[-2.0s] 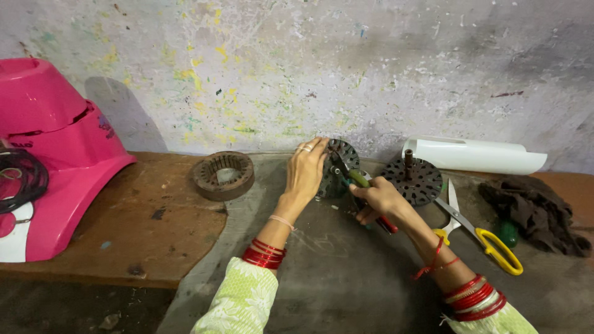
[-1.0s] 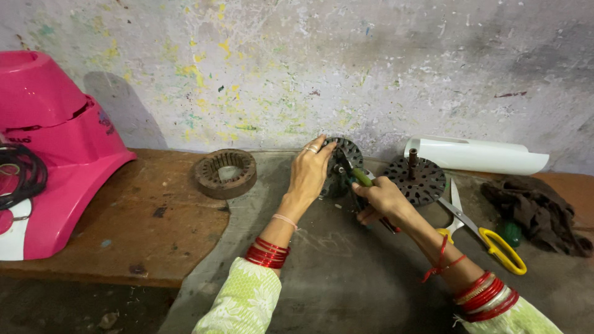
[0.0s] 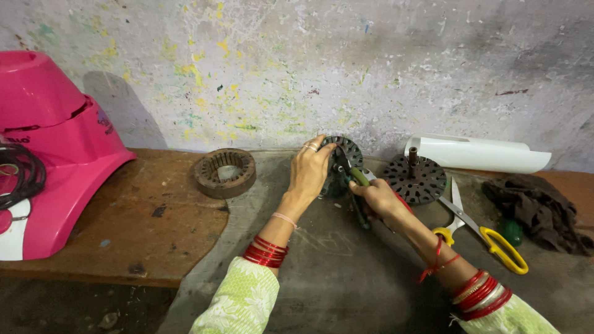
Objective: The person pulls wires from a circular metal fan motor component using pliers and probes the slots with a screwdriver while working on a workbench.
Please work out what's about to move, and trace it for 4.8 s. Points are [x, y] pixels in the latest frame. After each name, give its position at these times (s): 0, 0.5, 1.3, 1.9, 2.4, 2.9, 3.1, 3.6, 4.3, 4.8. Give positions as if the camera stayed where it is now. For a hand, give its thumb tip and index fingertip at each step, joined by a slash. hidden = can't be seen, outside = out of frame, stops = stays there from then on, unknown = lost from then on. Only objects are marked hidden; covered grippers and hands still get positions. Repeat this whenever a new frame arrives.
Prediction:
green-handled pliers: [355, 181] [353, 180] [354, 182] [368, 193] [352, 182] [352, 182] [353, 182] [353, 181] [355, 182] [359, 188]
left hand: [328, 152]/[332, 144] [329, 155]/[332, 144] [331, 155]/[331, 143] [326, 154]/[327, 142] [331, 154]/[330, 142] [330, 153]/[330, 143] [330, 154]/[331, 143] [330, 153]/[331, 144] [333, 155]/[334, 147] [334, 160]/[322, 126]
right hand: [351, 182]/[355, 198] [340, 194]/[347, 196] [346, 195]/[355, 200] [364, 198]/[361, 205] [345, 185]/[344, 196] [347, 184]/[350, 198] [348, 184]/[353, 198] [348, 183]/[356, 196] [352, 182]/[359, 196] [355, 198]/[357, 199]

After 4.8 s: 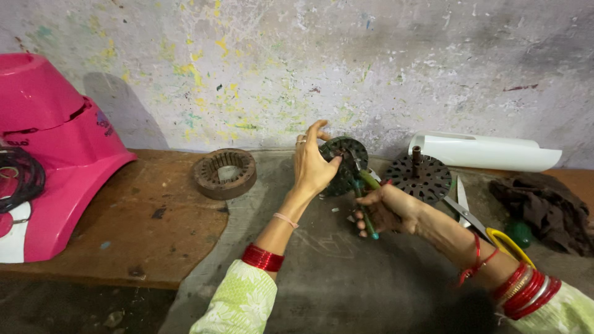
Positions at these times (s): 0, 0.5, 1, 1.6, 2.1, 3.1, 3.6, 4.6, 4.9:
left hand: [337, 159]/[324, 124] [343, 164]/[342, 145] [341, 164]/[341, 135] [340, 164]/[337, 146] [340, 165]/[337, 147] [338, 164]/[336, 147] [338, 164]/[339, 137] [339, 165]/[341, 144] [339, 165]/[340, 144]
right hand: [360, 198]/[361, 199] [355, 199]/[357, 204] [358, 194]/[354, 206] [357, 195]/[351, 208] [359, 195]/[355, 210] [348, 202]/[361, 206] [353, 202]/[364, 209] [356, 197]/[341, 207] [354, 198]/[347, 207]

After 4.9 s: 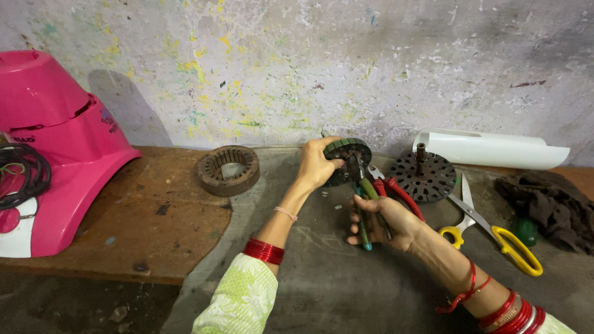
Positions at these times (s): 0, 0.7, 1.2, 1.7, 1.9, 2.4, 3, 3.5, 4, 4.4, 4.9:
right hand: [357, 197]/[350, 205] [351, 205]/[363, 211] [353, 204]/[364, 209] [354, 196]/[344, 210] [358, 196]/[348, 209] [357, 197]/[351, 209] [351, 203]/[362, 209] [353, 205]/[365, 209] [361, 200]/[348, 211] [361, 197]/[348, 209] [363, 196]/[351, 205]

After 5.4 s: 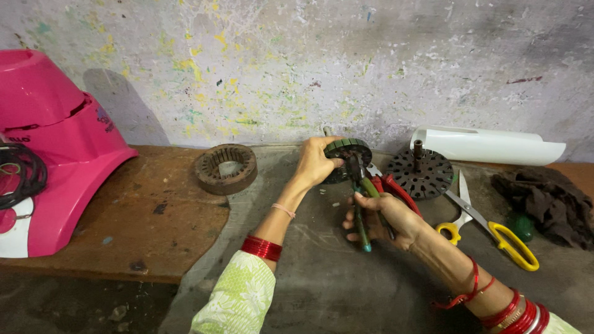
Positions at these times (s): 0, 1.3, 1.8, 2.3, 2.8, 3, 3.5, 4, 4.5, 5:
dark slotted fan stator with green rim: [347, 160] [350, 160] [338, 157] [337, 158] [335, 157] [332, 156] stops
green-handled pliers: [366, 193] [371, 194] [368, 185] [359, 215] stops
yellow-handled screwdriver: hidden hidden hidden [364, 185] [364, 185] [360, 180] [378, 141] [370, 183] [362, 188] [375, 182]
left hand: [343, 162]/[345, 139] [345, 163]/[348, 141] [336, 157]/[337, 137] [336, 156]/[335, 135] [333, 154]/[332, 135] [331, 153]/[327, 135] [330, 153]/[325, 134] [328, 148]/[324, 134] stops
right hand: [359, 193]/[350, 204] [357, 202]/[366, 208] [358, 203]/[366, 185] [371, 148]/[375, 158] [367, 187]/[376, 184] [362, 187]/[375, 186] [380, 146]/[382, 150] [356, 172]/[358, 168] [349, 177]/[352, 174] [360, 170]/[364, 165]

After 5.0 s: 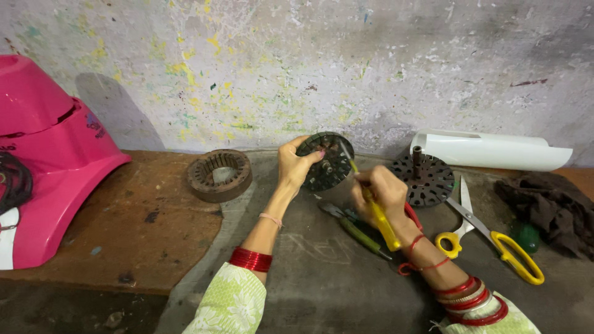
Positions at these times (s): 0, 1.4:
right hand: [357, 180]/[361, 176] [347, 185]/[350, 182]

